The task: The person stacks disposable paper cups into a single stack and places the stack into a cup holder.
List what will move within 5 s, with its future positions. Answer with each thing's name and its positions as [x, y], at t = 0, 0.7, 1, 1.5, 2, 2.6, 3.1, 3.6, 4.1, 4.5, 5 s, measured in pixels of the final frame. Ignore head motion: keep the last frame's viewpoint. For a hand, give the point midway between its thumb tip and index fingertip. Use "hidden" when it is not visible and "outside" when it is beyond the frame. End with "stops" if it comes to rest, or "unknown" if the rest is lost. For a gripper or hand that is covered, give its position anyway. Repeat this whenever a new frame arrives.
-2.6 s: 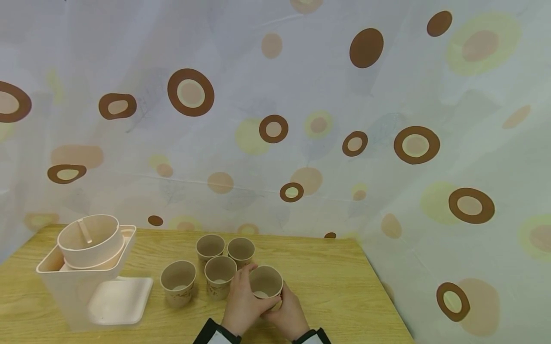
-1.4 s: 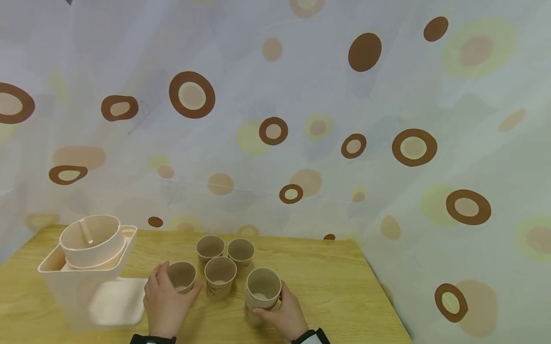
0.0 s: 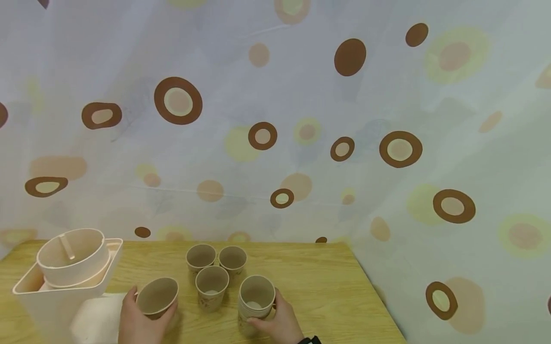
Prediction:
stack of beige cups: [256, 305] [256, 304] [257, 305] [260, 306] [263, 307] [264, 311] stops
beige cup: [158, 299] [204, 280] [234, 272] [253, 269] [259, 275] [261, 280] [261, 283] [261, 286] stops
left hand: [165, 290] [210, 269] [240, 259] [259, 259] [265, 264] [267, 270] [268, 272] [270, 276] stops

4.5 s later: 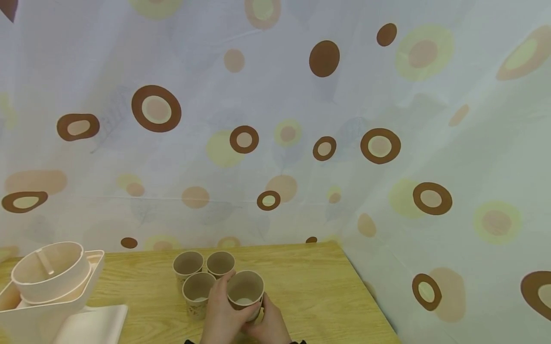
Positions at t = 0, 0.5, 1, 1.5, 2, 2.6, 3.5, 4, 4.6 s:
stack of beige cups: [252, 317] [252, 318] [253, 318] [254, 319] [254, 318] [254, 319] [254, 319] [255, 319] [244, 309]
left hand: [255, 282] [255, 281] [255, 282] [255, 283] [255, 284] [255, 285] [254, 288] [254, 287] [209, 283]

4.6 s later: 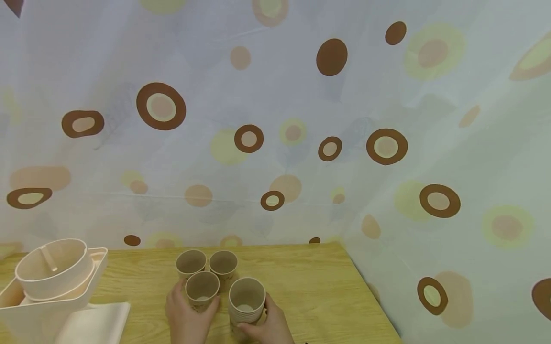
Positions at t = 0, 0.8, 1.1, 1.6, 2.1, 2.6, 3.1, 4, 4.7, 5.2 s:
beige cup: [202, 291] [202, 290] [201, 290] [198, 290] [198, 286] [203, 271] [219, 267] [226, 271] stops
left hand: [212, 283] [208, 289] [208, 288] [206, 289] [208, 282] [213, 267] [228, 262] [236, 266] stops
right hand: [252, 300] [252, 301] [252, 301] [252, 301] [252, 301] [245, 299] [241, 299] stops

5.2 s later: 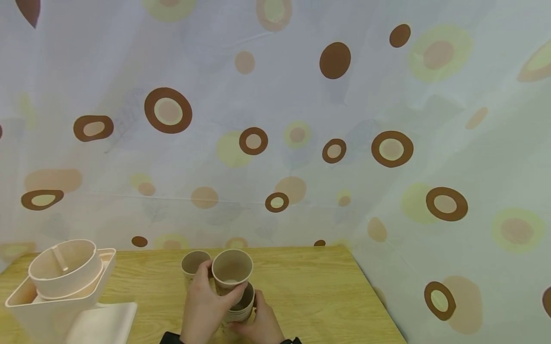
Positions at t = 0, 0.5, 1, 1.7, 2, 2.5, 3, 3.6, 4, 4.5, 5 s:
beige cup: [232, 272] [234, 277] [235, 282] [235, 286] [234, 288] [235, 290] [235, 291] stops
left hand: [241, 266] [243, 270] [245, 275] [246, 279] [243, 281] [244, 284] stops

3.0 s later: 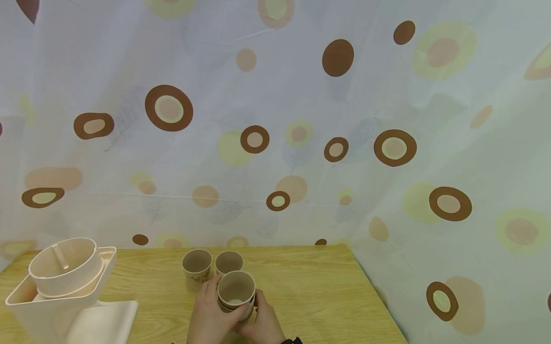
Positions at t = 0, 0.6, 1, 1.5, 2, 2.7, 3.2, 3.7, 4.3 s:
stack of beige cups: [244, 315] [245, 316] [246, 316] [247, 318] [247, 318] [236, 309] stops
beige cup: [197, 268] [197, 268] [197, 268] [197, 268] [197, 268] [197, 268] [194, 266] [191, 265] [177, 276]
left hand: [245, 285] [246, 284] [246, 284] [246, 285] [246, 286] [189, 261] [197, 260] [199, 258] [192, 268]

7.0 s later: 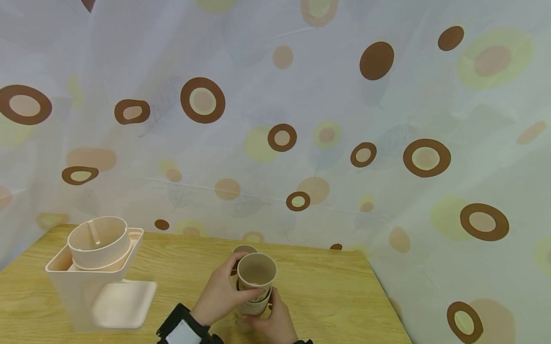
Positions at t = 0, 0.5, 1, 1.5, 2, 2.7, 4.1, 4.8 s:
beige cup: [257, 274] [256, 277] [257, 278] [256, 281] [255, 283] stops
left hand: [268, 267] [266, 272] [267, 272] [265, 275] [264, 277] [264, 278] [239, 262] [249, 257]

